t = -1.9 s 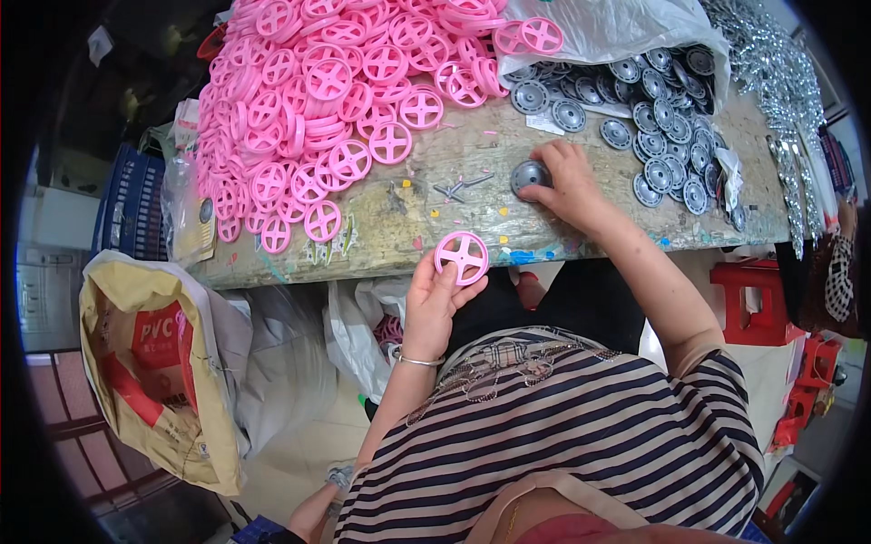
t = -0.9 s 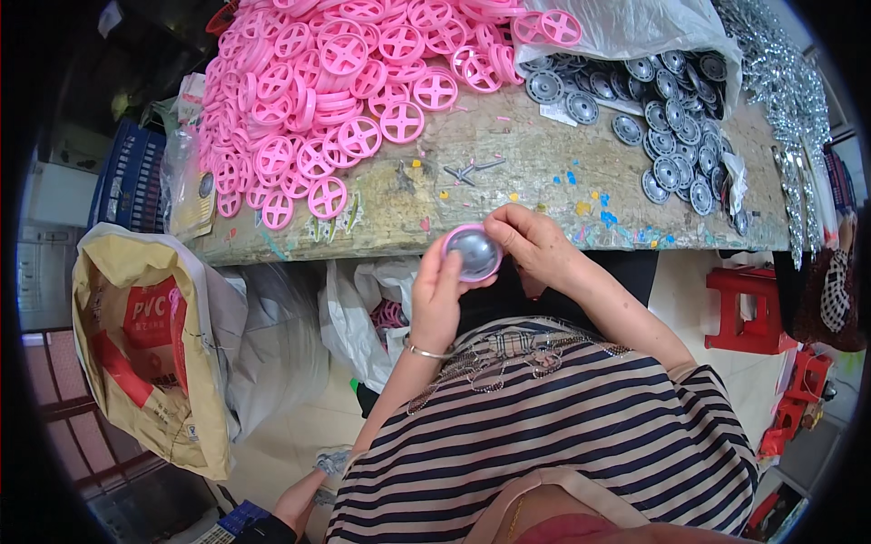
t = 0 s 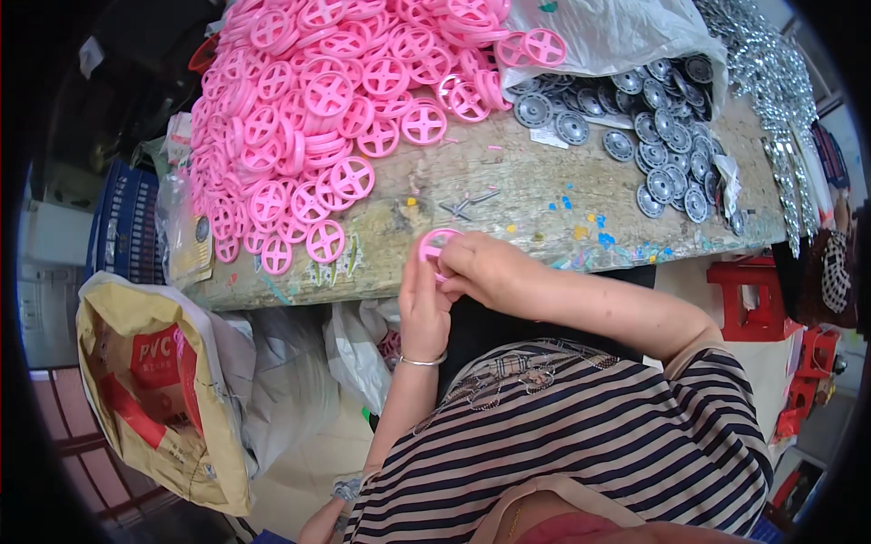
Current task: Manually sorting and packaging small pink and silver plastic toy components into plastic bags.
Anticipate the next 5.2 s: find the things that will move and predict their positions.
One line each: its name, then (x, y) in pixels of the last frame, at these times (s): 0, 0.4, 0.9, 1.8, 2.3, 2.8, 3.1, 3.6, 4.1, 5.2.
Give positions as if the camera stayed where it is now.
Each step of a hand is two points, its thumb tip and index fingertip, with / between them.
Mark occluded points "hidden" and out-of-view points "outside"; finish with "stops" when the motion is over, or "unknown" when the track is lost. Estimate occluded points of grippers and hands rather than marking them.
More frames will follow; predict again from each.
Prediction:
pink plastic wheel: (442, 253) (484, 266) (489, 271) (488, 271) (375, 347) hidden hidden hidden hidden hidden
silver hubcap disc: (572, 128) (572, 128) (567, 128) (490, 277) (377, 348) hidden hidden hidden hidden hidden
left hand: (421, 268)/(427, 242) (461, 269)/(471, 253) (477, 274)/(479, 257) (477, 278)/(476, 251) (371, 347)/(363, 335) (294, 230)/(251, 226) (327, 198)/(277, 185) (300, 203)/(282, 193) (274, 215)/(273, 201) (382, 195)/(365, 187)
right hand: (445, 267)/(455, 254) (574, 130)/(585, 108) (564, 134)/(567, 106) (490, 275)/(486, 257) (500, 254)/(494, 252) (501, 262)/(496, 254) (487, 258)/(483, 249) (371, 259)/(349, 216) (337, 236)/(307, 198) (480, 158)/(475, 111)

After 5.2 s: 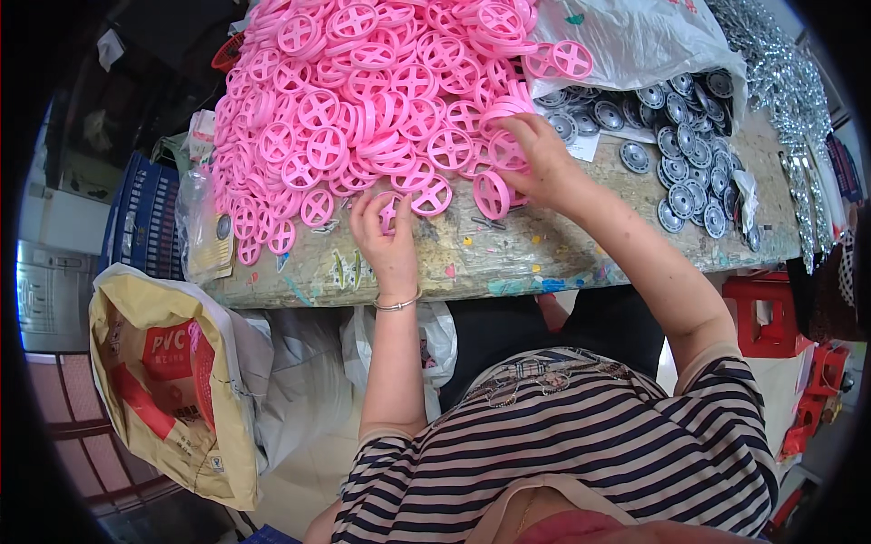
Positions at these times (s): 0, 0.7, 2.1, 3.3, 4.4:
pink plastic wheel: (389, 212) (509, 255) (529, 265) hidden hidden
silver hubcap disc: (559, 128) (558, 124) (529, 268) hidden hidden
pink plastic wheel: hidden hidden (540, 154) (522, 256) (514, 259)
silver hubcap disc: hidden hidden (585, 128) (585, 128) (521, 262)
left hand: (405, 204)/(388, 195) (503, 246)/(504, 226) (520, 274)/(521, 245) (503, 259)/(507, 239) (491, 261)/(505, 247)
right hand: (502, 170)/(498, 123) (557, 153)/(560, 127) (537, 269)/(530, 256) (546, 228)/(539, 235) (552, 302)/(519, 265)

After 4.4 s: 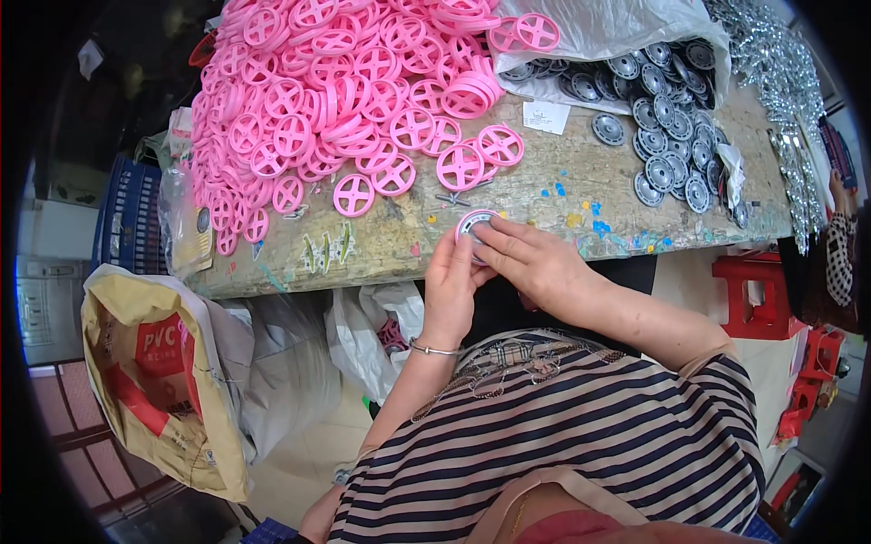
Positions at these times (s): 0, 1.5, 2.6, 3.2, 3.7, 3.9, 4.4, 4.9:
pink plastic wheel: (460, 167) (456, 165) (478, 261) (478, 240) (484, 255) (474, 265) (380, 350) hidden
silver hubcap disc: hidden hidden (576, 85) (480, 243) (484, 258) (475, 267) (381, 351) hidden
left hand: (456, 237)/(472, 223) (387, 331)/(382, 323) (464, 254)/(471, 234) (450, 240)/(470, 226) (477, 261)/(477, 232) (462, 269)/(465, 244) (368, 352)/(366, 345) (425, 343)/(425, 332)
right hand: (521, 279)/(482, 240) (456, 183)/(450, 139) (572, 98)/(590, 84) (519, 270)/(484, 238) (487, 254)/(487, 239) (484, 267)/(482, 256) (421, 320)/(419, 287) (425, 322)/(422, 313)

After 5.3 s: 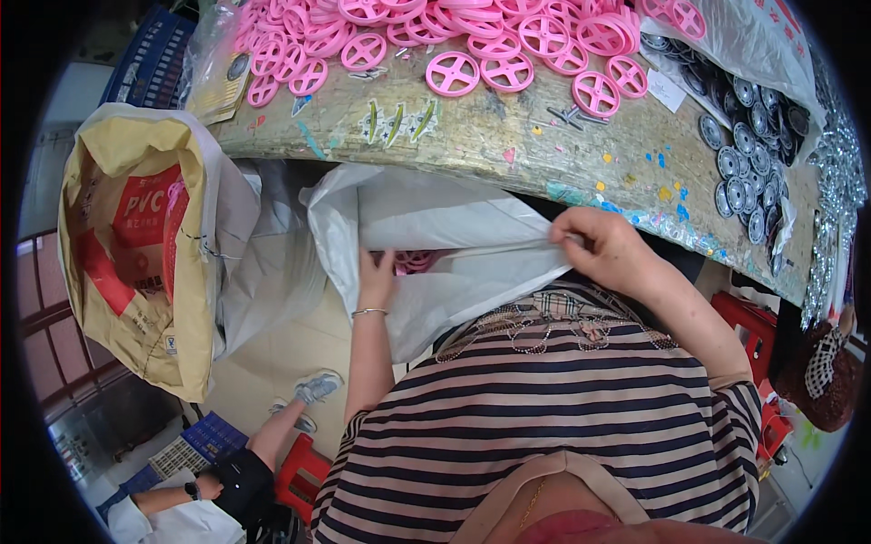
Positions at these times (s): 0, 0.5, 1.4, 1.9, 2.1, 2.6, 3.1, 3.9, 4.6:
pink plastic wheel: (595, 94) (595, 94) (606, 110) (571, 172) (569, 163) (559, 140) (596, 170) (409, 256) hidden
silver hubcap disc: (712, 132) (712, 132) (712, 132) (714, 135) (706, 132) (644, 147) (602, 174) (411, 258) hidden
pink plastic wheel: (626, 76) (626, 76) (626, 76) (626, 76) (626, 76) (626, 76) (626, 76) (632, 76) (570, 188)
white plastic bag: (415, 258) (428, 254) (469, 240) stops
left hand: (392, 248)/(369, 239) (372, 219)/(334, 212) (559, 167)/(536, 116) (568, 163)/(573, 137) (578, 181)/(568, 130) (561, 148)/(556, 116) (585, 166)/(592, 144) (394, 239)/(393, 234) (562, 180)/(569, 172)
right hand: (569, 242)/(558, 237) (573, 247)/(562, 235) (629, 128)/(628, 126) (694, 135)/(705, 123) (703, 132)/(714, 124) (651, 144)/(642, 119) (609, 171)/(607, 136) (629, 97)/(630, 87) (733, 189)/(748, 180)

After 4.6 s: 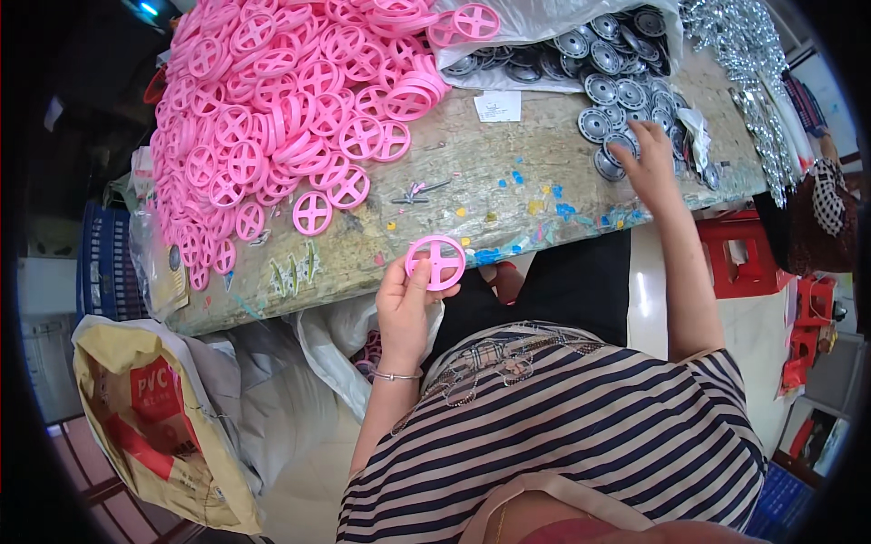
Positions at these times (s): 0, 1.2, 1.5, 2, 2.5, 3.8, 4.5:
pink plastic wheel: (435, 262) (428, 269) (358, 361) hidden hidden hidden hidden
silver hubcap disc: (610, 162) (428, 275) (360, 362) hidden hidden hidden hidden
pink plastic wheel: (347, 186) (347, 186) (347, 186) (353, 189) (419, 261) (427, 238) (424, 264)
silver hubcap disc: hidden hidden hidden hidden hidden (446, 214) (427, 266)
left hand: (422, 262)/(430, 248) (417, 278)/(414, 250) (353, 363)/(348, 349) (355, 322)/(353, 309) (405, 252)/(414, 243) (428, 248)/(417, 229) (413, 268)/(412, 242)
right hand: (609, 146)/(620, 126) (437, 266)/(434, 251) (440, 272)/(434, 268) (369, 200)/(366, 185) (492, 125)/(489, 113) (463, 203)/(449, 182) (435, 258)/(431, 247)

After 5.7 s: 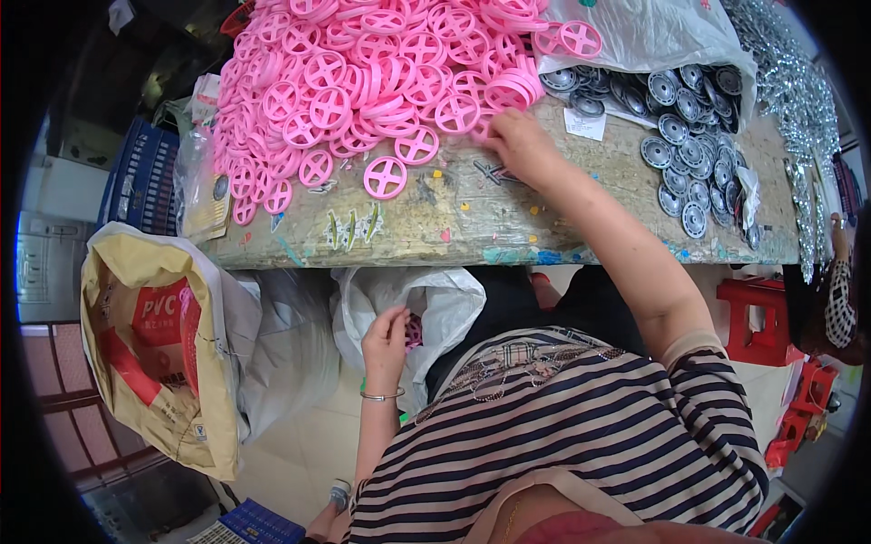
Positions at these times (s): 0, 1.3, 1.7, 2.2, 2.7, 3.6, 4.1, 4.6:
pink plastic wheel: (489, 128) (506, 229) (511, 237) (413, 301) hidden hidden hidden hidden
silver hubcap disc: hidden (507, 233) (510, 239) (416, 301) hidden hidden hidden hidden
pink plastic wheel: (385, 177) (385, 177) (385, 177) (385, 177) (389, 181) (484, 229) (491, 236) (442, 244)
silver hubcap disc: hidden (556, 116) (556, 116) (556, 116) (556, 116) (535, 127) (491, 238) (443, 245)
left hand: (402, 324)/(399, 306) (487, 231)/(497, 214) (506, 254)/(502, 219) (395, 302)/(397, 285) (384, 305)/(392, 302) (460, 231)/(472, 216) (486, 246)/(486, 217) (417, 239)/(424, 222)
right hand: (489, 138)/(494, 128) (549, 261)/(510, 219) (521, 244)/(512, 214) (511, 253)/(503, 245) (403, 202)/(398, 185) (550, 150)/(536, 124) (508, 244)/(496, 202) (502, 202)/(498, 188)

